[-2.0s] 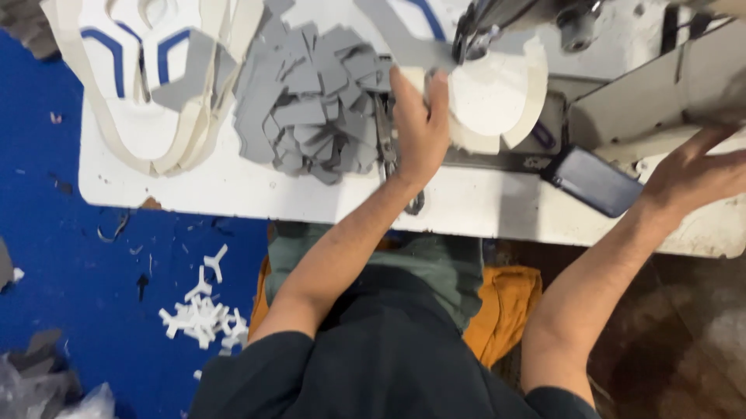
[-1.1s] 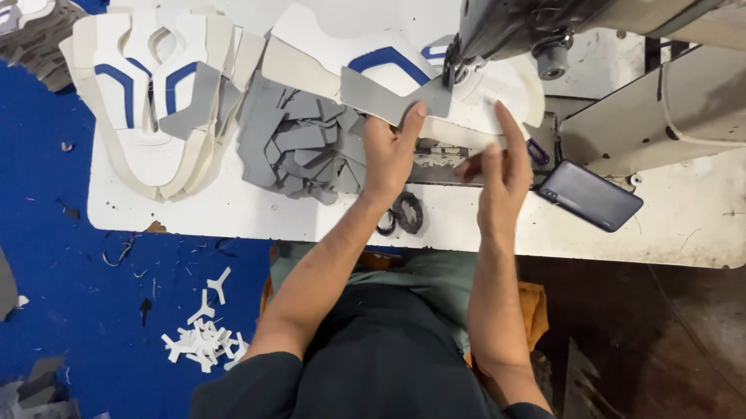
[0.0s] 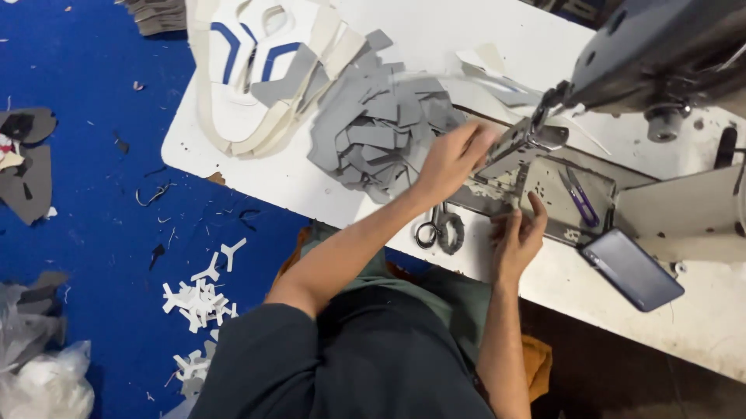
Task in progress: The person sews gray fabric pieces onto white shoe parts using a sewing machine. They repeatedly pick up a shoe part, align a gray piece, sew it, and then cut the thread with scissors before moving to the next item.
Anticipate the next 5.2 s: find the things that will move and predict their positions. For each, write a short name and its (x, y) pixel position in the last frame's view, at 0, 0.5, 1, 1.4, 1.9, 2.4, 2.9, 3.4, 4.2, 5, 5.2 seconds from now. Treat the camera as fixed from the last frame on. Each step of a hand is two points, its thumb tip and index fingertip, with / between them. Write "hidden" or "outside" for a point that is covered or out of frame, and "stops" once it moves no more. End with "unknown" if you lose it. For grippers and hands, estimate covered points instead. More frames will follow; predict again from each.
white shoe upper with blue stripes: (249, 68) (249, 68) (249, 68) (249, 68) (249, 68) (249, 68) (251, 62) (236, 52) (417, 212) (467, 207) (474, 210)
left hand: (490, 134)/(492, 139) (415, 207)/(415, 211) (429, 216)/(420, 221) (428, 218)/(417, 224) (243, 114)/(164, 72) (263, 66)/(198, 43) (243, 78)/(202, 64) (235, 77)/(210, 55) (376, 196)/(357, 152) (435, 210)/(435, 188) (441, 216)/(440, 193)
right hand: (518, 209)/(530, 194) (514, 214)/(515, 200) (532, 263)/(514, 252) (526, 290)/(518, 286) (507, 282)/(509, 275) (491, 310)/(493, 298) (500, 302)/(509, 304) (485, 320)/(488, 313) (456, 274)/(459, 251) (514, 248)/(544, 232) (463, 233)/(484, 207)

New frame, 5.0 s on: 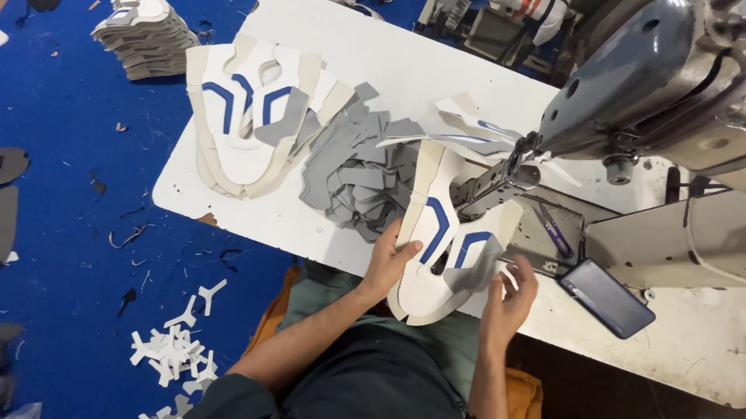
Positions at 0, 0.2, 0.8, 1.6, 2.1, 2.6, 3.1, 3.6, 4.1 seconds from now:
white shoe upper with blue stripes: (449, 239) (456, 241) (451, 241) (462, 246) (458, 240) (456, 233) stops
white shoe upper with blue stripes: (245, 112) (245, 112) (245, 112) (245, 112) (245, 112) (245, 112) (245, 112) (244, 113) (212, 72)
left hand: (421, 242)/(420, 221) (426, 247)/(424, 226) (297, 252)/(306, 270) (289, 295)/(289, 291) (379, 201)/(356, 166) (371, 193)/(356, 164) (344, 157)/(332, 137) (285, 170)/(251, 139) (234, 128)/(200, 80)
right hand: (494, 276)/(520, 260) (447, 263)/(465, 238) (443, 259)/(467, 235) (440, 274)/(467, 249) (446, 265)/(480, 245) (446, 260)/(470, 239) (448, 259)/(465, 242) stops

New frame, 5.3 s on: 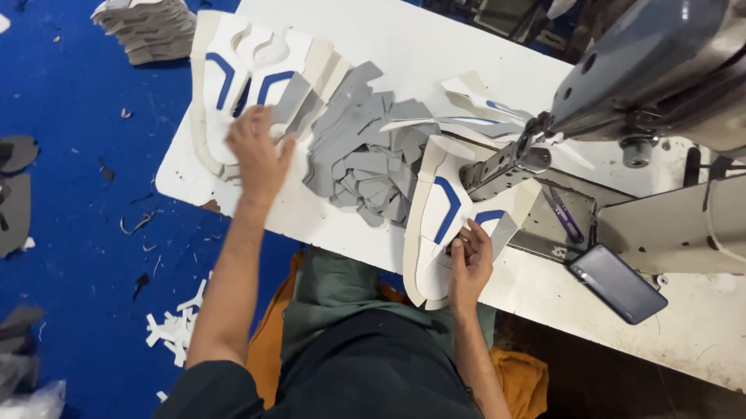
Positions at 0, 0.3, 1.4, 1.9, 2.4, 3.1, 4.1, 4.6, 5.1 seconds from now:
gray fabric piece: hidden hidden (356, 178) (356, 198) (413, 228) (415, 224) (424, 217) (431, 225) (426, 223)
left hand: (299, 135)/(274, 107) (358, 78)/(361, 60) (358, 201)/(345, 169) (353, 212)/(347, 201) (412, 245)/(411, 232) (418, 239)/(413, 227) (421, 237)/(411, 214) (426, 246)/(418, 228) (423, 242)/(420, 236)
right hand: (458, 239)/(470, 222) (460, 239)/(471, 220) (449, 251)/(470, 228) (454, 250)/(457, 238) (459, 243)/(455, 229) (440, 255)/(450, 228) (444, 252)/(459, 224) (451, 259)/(469, 231) (445, 259)/(462, 230)

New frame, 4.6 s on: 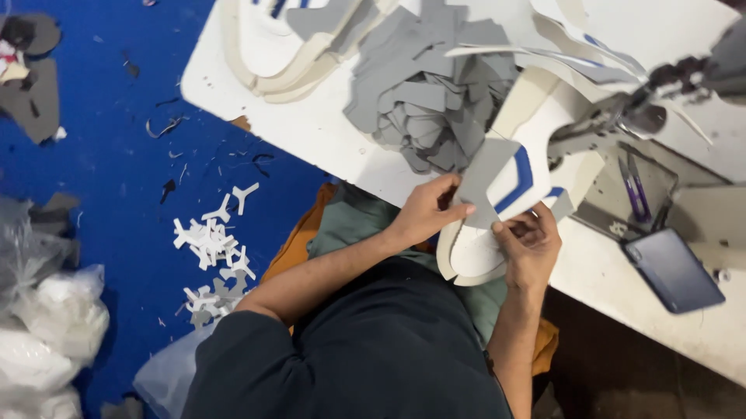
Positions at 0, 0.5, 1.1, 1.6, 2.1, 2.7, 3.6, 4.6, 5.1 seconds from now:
white shoe upper with blue stripes: (527, 190) (524, 189) (521, 190) (510, 187) (517, 186) (507, 188) (517, 187) (517, 201) (526, 202)
gray fabric piece: (480, 184) (475, 181) (475, 181) (463, 176) (468, 173) (461, 169) (466, 163) (470, 194) (488, 188)
left hand: (472, 207)/(465, 185) (470, 203)/(466, 195) (467, 200)/(464, 198) (473, 217)/(472, 200) (478, 215)/(475, 197) (471, 208)/(469, 193) (476, 203)/(472, 184) (486, 186)/(481, 173) (498, 189)/(491, 183)
right hand: (496, 224)/(524, 196) (489, 224)/(516, 194) (489, 224)/(514, 198) (489, 223)/(511, 195) (485, 220)/(511, 191) (525, 225)/(534, 207) (521, 245)/(538, 230) (482, 232)/(517, 205) (484, 235)/(514, 219)

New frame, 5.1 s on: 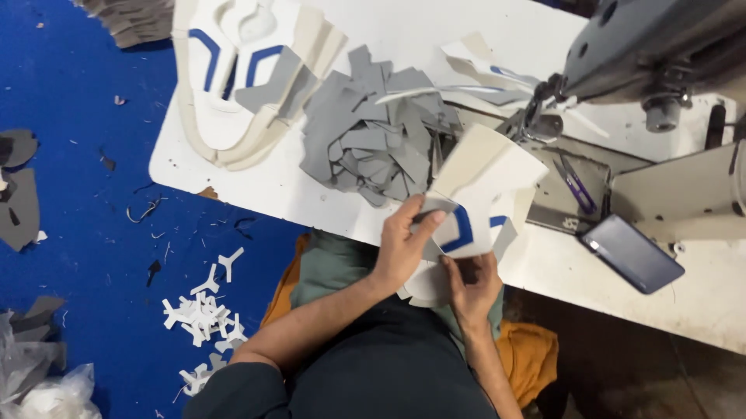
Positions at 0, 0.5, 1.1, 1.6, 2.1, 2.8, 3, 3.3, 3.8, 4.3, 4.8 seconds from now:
white shoe upper with blue stripes: (472, 221) (479, 239) (465, 161) (467, 140) (472, 139) (472, 133) (468, 131) (490, 181) (532, 187) (537, 177) (537, 177)
gray fabric piece: (434, 215) (479, 200) (486, 115) (484, 92) (491, 88) (506, 83) (503, 80) (473, 151) (506, 175) (513, 173) (513, 173)
large black-handled scissors: hidden hidden (482, 195) (482, 195) (482, 195) (482, 195) (482, 195) (482, 195) (482, 195) (435, 228) (446, 206)
left hand: (441, 215)/(436, 210) (492, 204)/(482, 188) (512, 127)/(524, 68) (509, 110)/(525, 80) (518, 97)/(525, 71) (516, 94)/(529, 64) (511, 96)/(524, 70) (507, 127)/(498, 103) (509, 152)/(494, 134) (446, 190)/(439, 165) (397, 212)/(388, 193)
right hand: (446, 258)/(469, 238) (580, 261)/(648, 242) (561, 187)/(571, 167) (558, 169)/(569, 147) (572, 149)/(579, 128) (559, 155)/(570, 134) (556, 156)/(570, 134) (616, 123)/(631, 108) (451, 328)/(422, 310) (431, 236)/(442, 213) (447, 229)/(459, 216)

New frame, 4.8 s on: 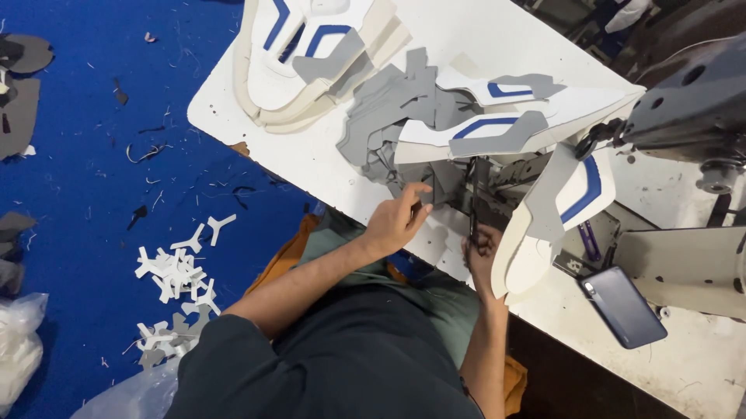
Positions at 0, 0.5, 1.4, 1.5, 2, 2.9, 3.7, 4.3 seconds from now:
white shoe upper with blue stripes: (501, 121) (501, 121) (529, 118) (527, 109) outside hidden hidden hidden
large black-handled scissors: (476, 215) (464, 271) (556, 222) (544, 222) (473, 216) (470, 203) stops
left hand: (429, 209)/(426, 188) (420, 195)/(421, 182) (501, 144)/(505, 135) (497, 135)/(498, 128) (515, 17)/(537, 3) (455, 218)/(452, 212) (455, 219)/(446, 215) (452, 221)/(443, 218)
right hand: (464, 239)/(476, 230) (440, 315)/(447, 292) (553, 247)/(520, 228) (537, 244)/(508, 231) (459, 243)/(484, 224) (444, 311)/(432, 303) (515, 285)/(514, 284) (503, 316)/(493, 321)

